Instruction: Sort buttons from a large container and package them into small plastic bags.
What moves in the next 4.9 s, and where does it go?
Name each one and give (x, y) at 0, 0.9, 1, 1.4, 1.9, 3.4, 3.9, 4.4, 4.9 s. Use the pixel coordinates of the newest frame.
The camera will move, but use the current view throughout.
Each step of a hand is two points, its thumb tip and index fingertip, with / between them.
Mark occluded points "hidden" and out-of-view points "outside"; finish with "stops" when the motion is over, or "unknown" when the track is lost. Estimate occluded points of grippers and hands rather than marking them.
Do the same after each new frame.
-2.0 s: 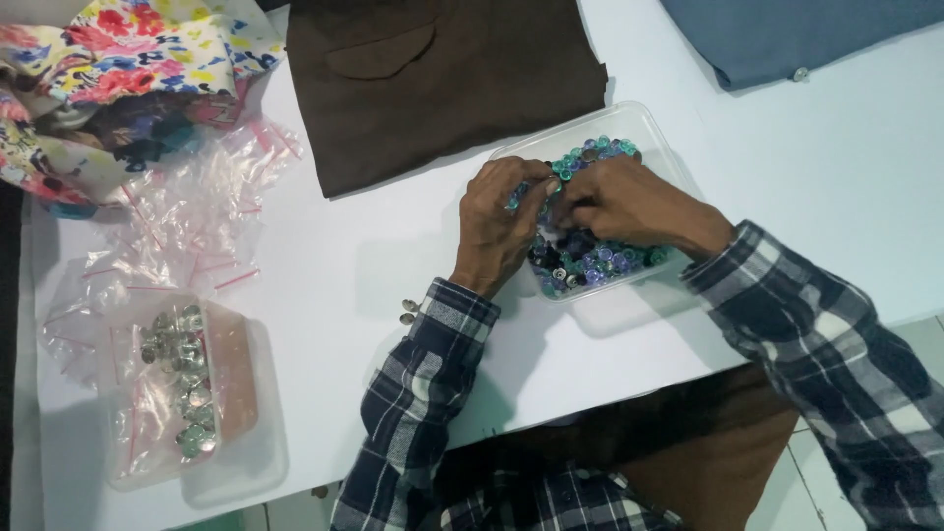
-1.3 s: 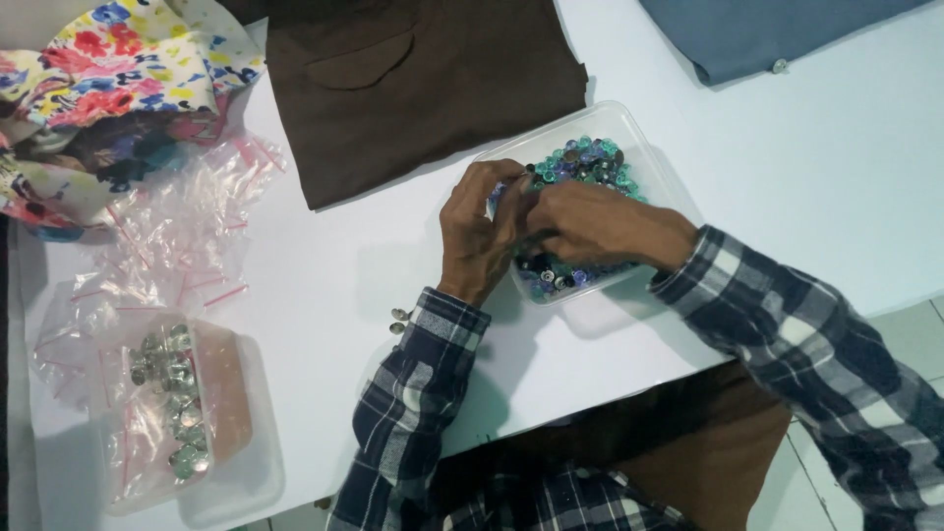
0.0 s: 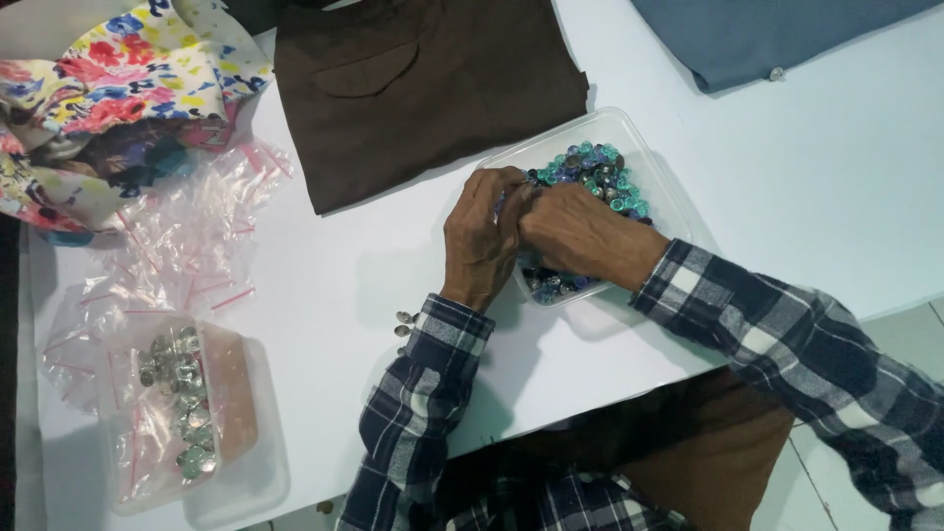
right hand: (548, 249)/(547, 241) (551, 256)/(543, 245) (547, 250)/(545, 244) (552, 223)/(565, 229) (550, 248)/(559, 258) (538, 212)/(547, 214) (552, 228)/(565, 223) (566, 245)/(560, 235) (557, 211)/(541, 211)

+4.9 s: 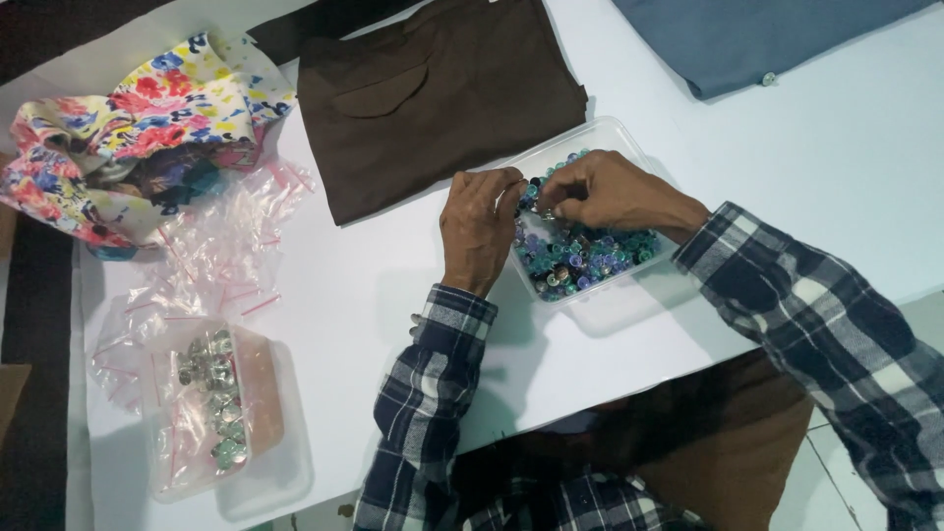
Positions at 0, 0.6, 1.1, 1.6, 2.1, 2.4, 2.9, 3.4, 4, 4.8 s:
dark metal button: hidden (507, 200) (404, 403) (413, 381) (421, 376) (425, 368) (426, 369) (425, 373) (421, 379) hidden
dark metal button: (543, 211) (519, 212) (453, 387) (433, 377) (441, 371) (441, 366) (446, 364) (448, 366) (441, 377) hidden
left hand: (520, 183)/(521, 180) (509, 207)/(511, 204) (408, 408)/(392, 402) (410, 383)/(411, 377) (424, 380)/(415, 372) (430, 376)/(418, 366) (428, 377)/(419, 366) (433, 380)/(419, 370) (438, 389)/(408, 370) (537, 218)/(543, 222)
right hand: (555, 209)/(540, 210) (530, 212)/(523, 192) (467, 391)/(454, 386) (446, 376)/(432, 372) (447, 375)/(441, 363) (447, 369)/(440, 360) (453, 369)/(447, 355) (454, 371)/(448, 358) (441, 382)/(441, 362) (601, 205)/(597, 193)

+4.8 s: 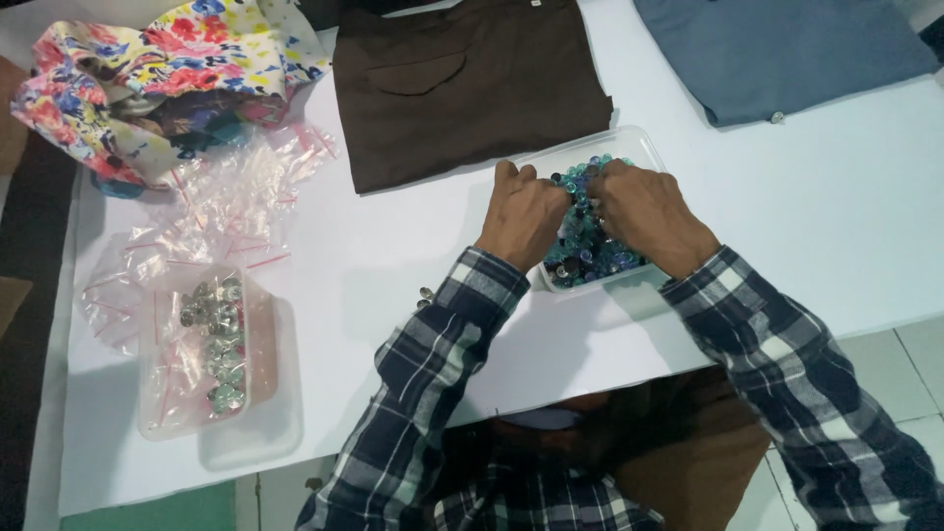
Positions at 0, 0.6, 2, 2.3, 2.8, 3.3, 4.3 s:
silver metal button: hidden hidden hidden hidden (557, 178) (581, 185) (424, 364)
left hand: (543, 212)/(549, 216) (565, 198)/(563, 205) (546, 222)/(561, 207) (542, 211)/(548, 208) (552, 216)/(570, 205) (571, 187)/(589, 179) (424, 377)/(421, 360)
right hand: (606, 207)/(603, 196) (613, 211)/(612, 211) (598, 197)/(588, 189) (594, 198)/(584, 191) (600, 196)/(583, 185) (594, 194)/(581, 179) (445, 364)/(426, 358)

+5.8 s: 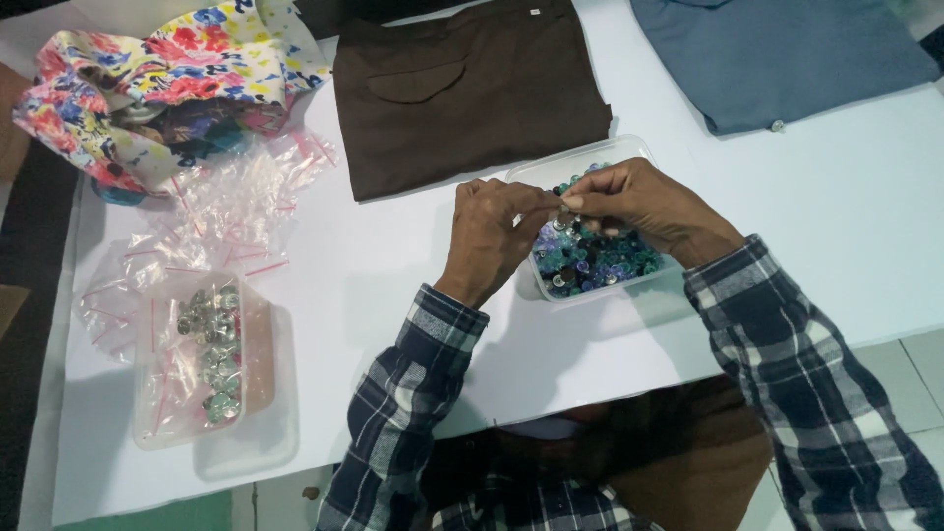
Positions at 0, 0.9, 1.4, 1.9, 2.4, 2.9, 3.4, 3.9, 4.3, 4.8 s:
silver metal button: (563, 208) (431, 362) hidden hidden hidden hidden hidden hidden hidden hidden
left hand: (546, 213)/(563, 202) (425, 372)/(427, 364) (436, 347)/(429, 342) (544, 220)/(558, 219) (543, 210)/(557, 206) (567, 218)/(582, 199) (554, 226)/(573, 216) (543, 224)/(563, 205) stops
right hand: (566, 208)/(559, 209) (444, 361)/(430, 355) (544, 309)/(533, 288) (588, 222)/(584, 219) (564, 209)/(576, 210) (585, 212)/(573, 208) (615, 218)/(603, 220) (603, 221)/(574, 214) (647, 214)/(622, 213) (645, 232)/(620, 228)

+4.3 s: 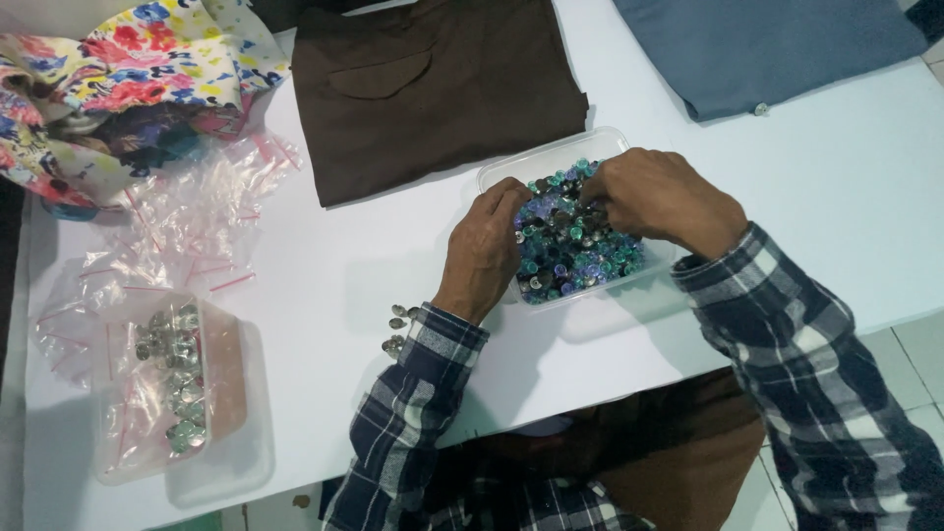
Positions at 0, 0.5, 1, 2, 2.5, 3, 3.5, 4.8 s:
left hand: (512, 216)/(531, 201) (511, 216)/(534, 201) (516, 221)/(535, 201) (520, 217)/(534, 208) (534, 202)/(543, 198) (532, 183)/(535, 188) (551, 171)/(565, 158) (465, 220)/(463, 199)
right hand: (619, 205)/(595, 204) (617, 223)/(593, 220) (560, 199)/(554, 190) (581, 205)/(583, 196) (596, 195)/(590, 191) (603, 171)/(582, 166) (610, 161)/(580, 150) (512, 211)/(510, 190)

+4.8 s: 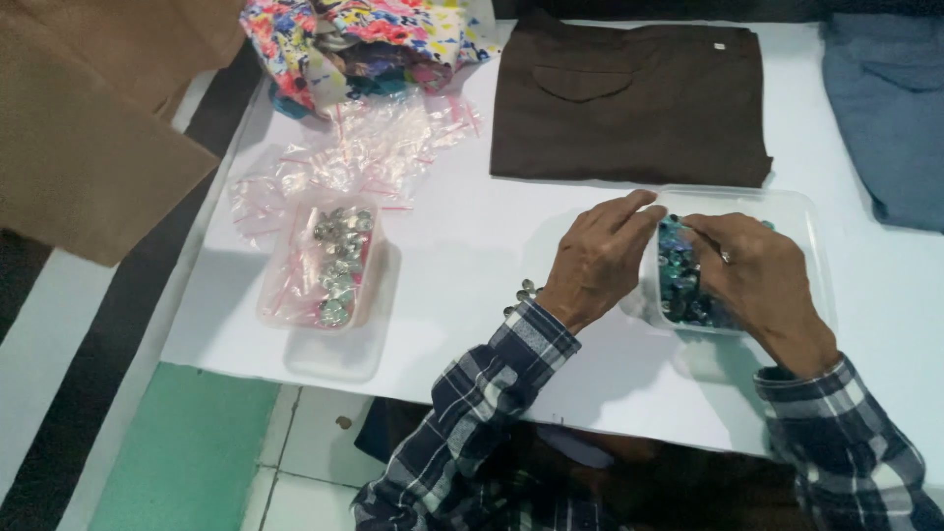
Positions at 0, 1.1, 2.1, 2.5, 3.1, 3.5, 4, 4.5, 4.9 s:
small clear zip bag: hidden hidden (422, 211) (428, 200) (438, 183) (464, 163) (593, 182) (626, 205) (623, 198)
left hand: (649, 230)/(658, 210) (463, 246)/(445, 227) (460, 246)/(458, 250) (443, 243)/(443, 223) (441, 213)/(435, 214) (483, 194)/(472, 189) (548, 205)/(550, 195) (570, 211)/(580, 201) (583, 217)/(579, 212)
right hand: (687, 239)/(692, 219) (412, 211)/(413, 208) (440, 207)/(428, 206) (450, 213)/(440, 205) (466, 178)/(463, 180) (489, 201)/(483, 201) (554, 218)/(550, 219) (589, 225)/(576, 219) (618, 212)/(674, 169)

